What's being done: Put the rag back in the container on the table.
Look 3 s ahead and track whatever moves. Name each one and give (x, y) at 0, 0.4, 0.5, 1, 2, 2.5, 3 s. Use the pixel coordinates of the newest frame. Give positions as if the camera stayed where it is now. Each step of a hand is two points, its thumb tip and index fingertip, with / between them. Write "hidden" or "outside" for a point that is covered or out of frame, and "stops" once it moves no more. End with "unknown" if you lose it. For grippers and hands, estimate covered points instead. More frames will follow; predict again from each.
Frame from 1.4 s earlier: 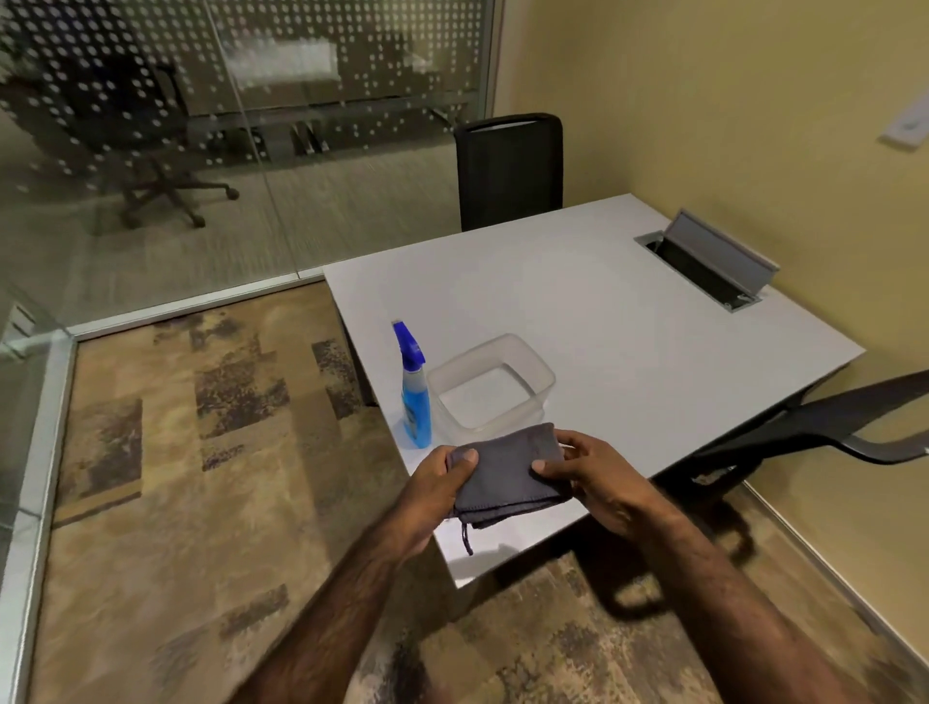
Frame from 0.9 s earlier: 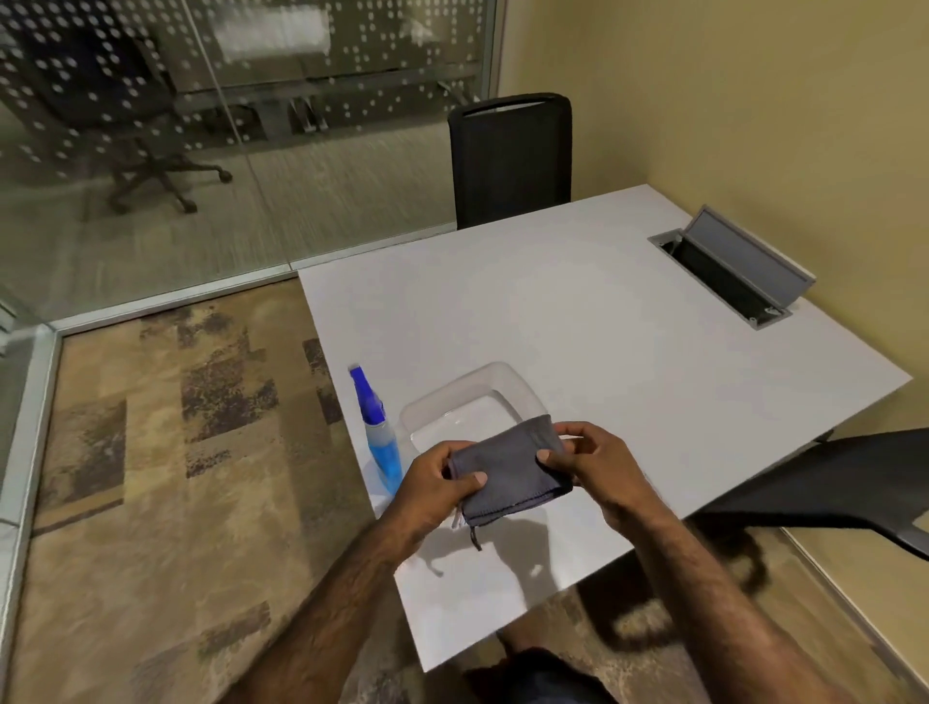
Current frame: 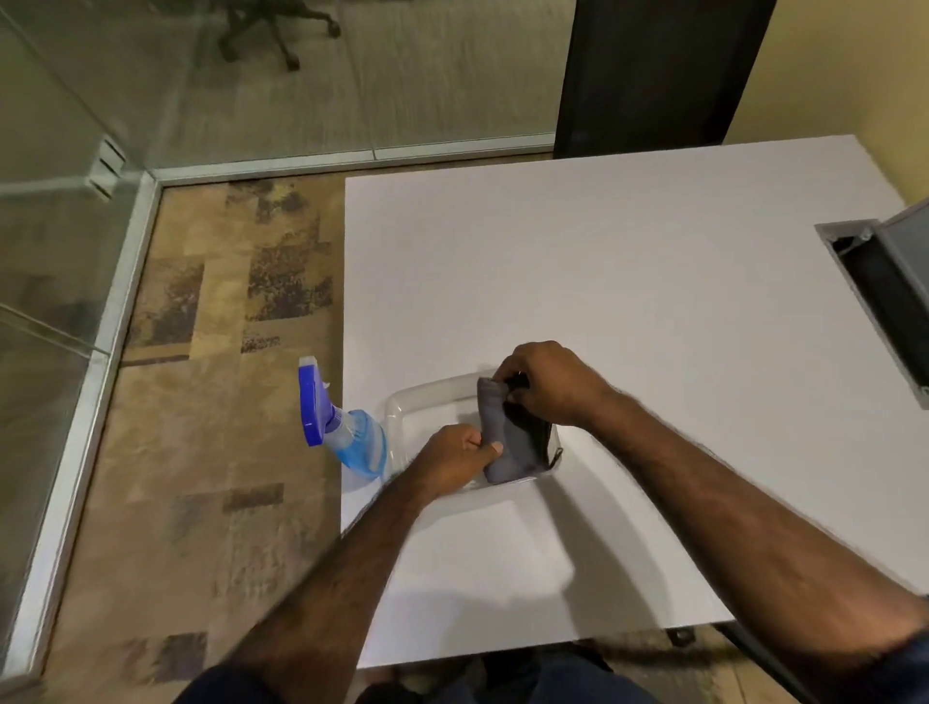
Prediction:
folded dark gray rag: (515, 433) (504, 437) (501, 441) (451, 510) stops
blue spray bottle: (343, 431) (343, 431) (343, 431) (343, 431) (334, 419) (391, 383) (412, 420)
left hand: (497, 444)/(478, 465) (488, 452)/(474, 464) (486, 446)/(471, 453) (421, 486)/(417, 466) (332, 425)/(307, 399) (392, 403)/(361, 368) (419, 429)/(395, 403)
right hand: (519, 391)/(497, 381) (514, 408)/(492, 397) (516, 409)/(490, 395) (417, 457)/(423, 417) (311, 444)/(323, 399) (372, 425)/(376, 368) (396, 449)/(401, 405)

